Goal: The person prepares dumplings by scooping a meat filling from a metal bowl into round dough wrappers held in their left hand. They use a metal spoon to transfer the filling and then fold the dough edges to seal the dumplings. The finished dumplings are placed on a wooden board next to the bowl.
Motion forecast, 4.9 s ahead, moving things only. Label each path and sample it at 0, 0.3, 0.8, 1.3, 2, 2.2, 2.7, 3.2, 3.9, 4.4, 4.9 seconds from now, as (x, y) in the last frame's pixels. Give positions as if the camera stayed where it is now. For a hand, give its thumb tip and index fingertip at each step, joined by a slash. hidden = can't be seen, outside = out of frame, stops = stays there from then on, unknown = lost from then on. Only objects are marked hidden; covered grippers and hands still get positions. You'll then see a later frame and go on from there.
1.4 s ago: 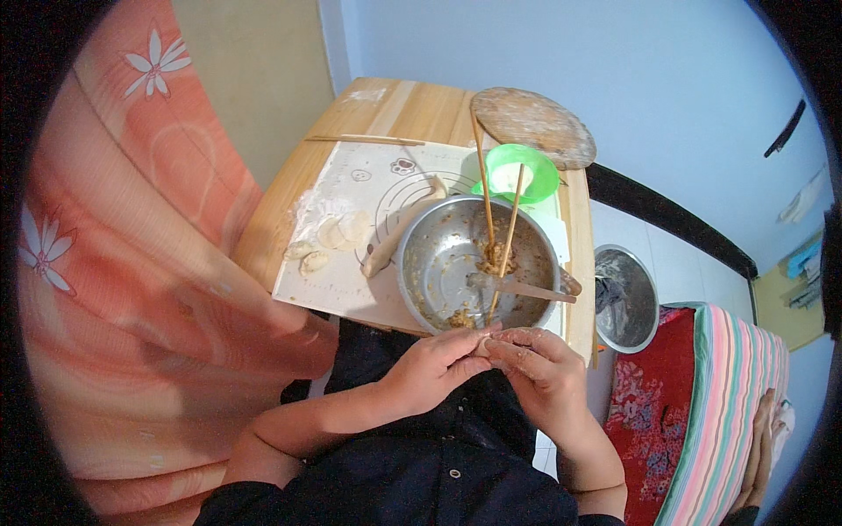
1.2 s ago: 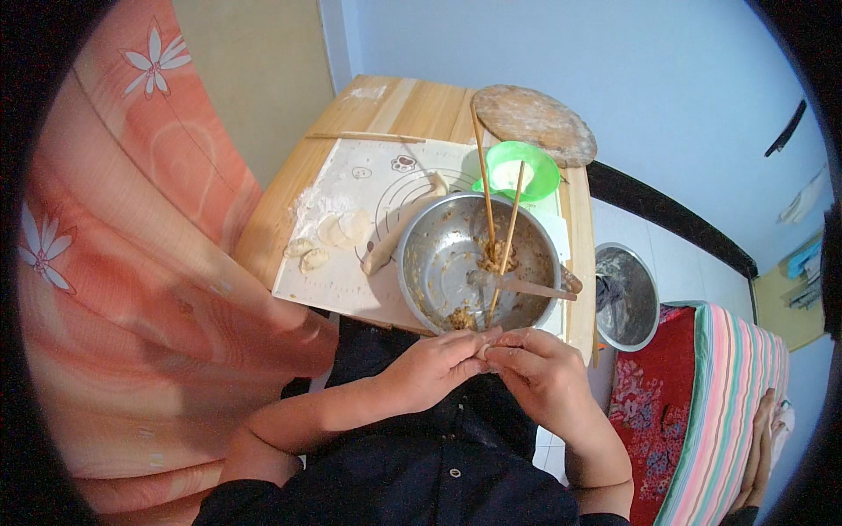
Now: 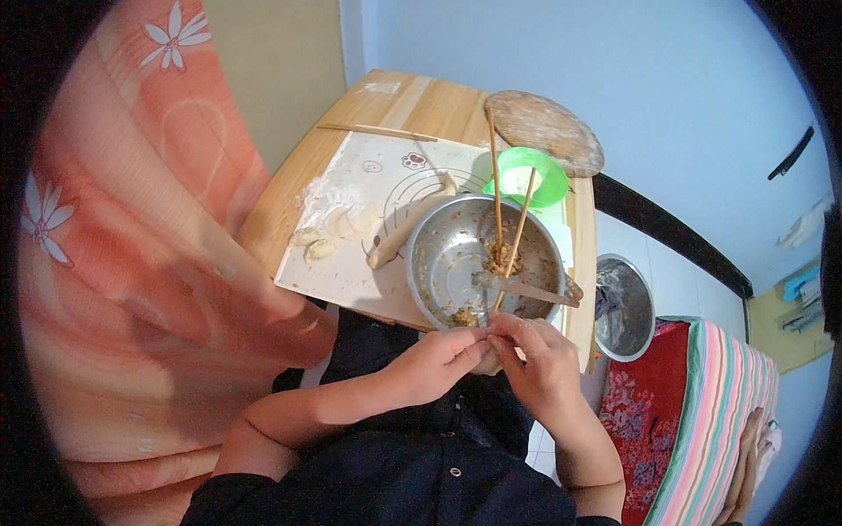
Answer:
filled dough dumpling: (488, 358) (488, 352) (484, 354) (487, 355) (493, 350) (495, 343) (494, 340) (498, 342) (477, 350) (334, 272) (334, 268)
left hand: (484, 348)/(494, 336) (483, 344)/(494, 324) (483, 340)/(497, 323) (484, 343)/(496, 322) (489, 349)/(504, 322) (488, 349)/(501, 319) (489, 352)/(502, 319) (490, 355)/(507, 320) (482, 360)/(494, 334) (343, 283)/(336, 242) (366, 214)/(363, 194)
right hand: (502, 343)/(498, 314) (506, 343)/(511, 302) (502, 346)/(502, 307) (508, 347)/(509, 312) (512, 347)/(514, 318) (512, 346)/(526, 319) (512, 347)/(528, 317) (510, 348)/(529, 314) (498, 351)/(515, 316) (528, 354)/(531, 337) (550, 351)/(548, 328)

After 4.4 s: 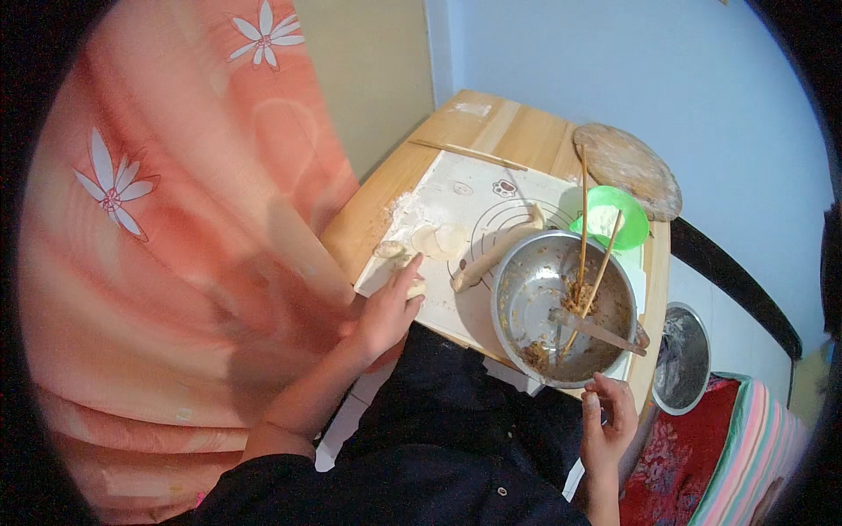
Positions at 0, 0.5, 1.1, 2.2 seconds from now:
round dough wrapper: (450, 238) (451, 236) (452, 233) (565, 342)
left hand: (422, 300)/(421, 259) (452, 235)/(451, 215) (453, 233)/(447, 225) (534, 323)/(548, 318)
right hand: (589, 395)/(595, 379) (610, 395)/(613, 372) (600, 396)/(601, 383) (594, 335)/(561, 330)

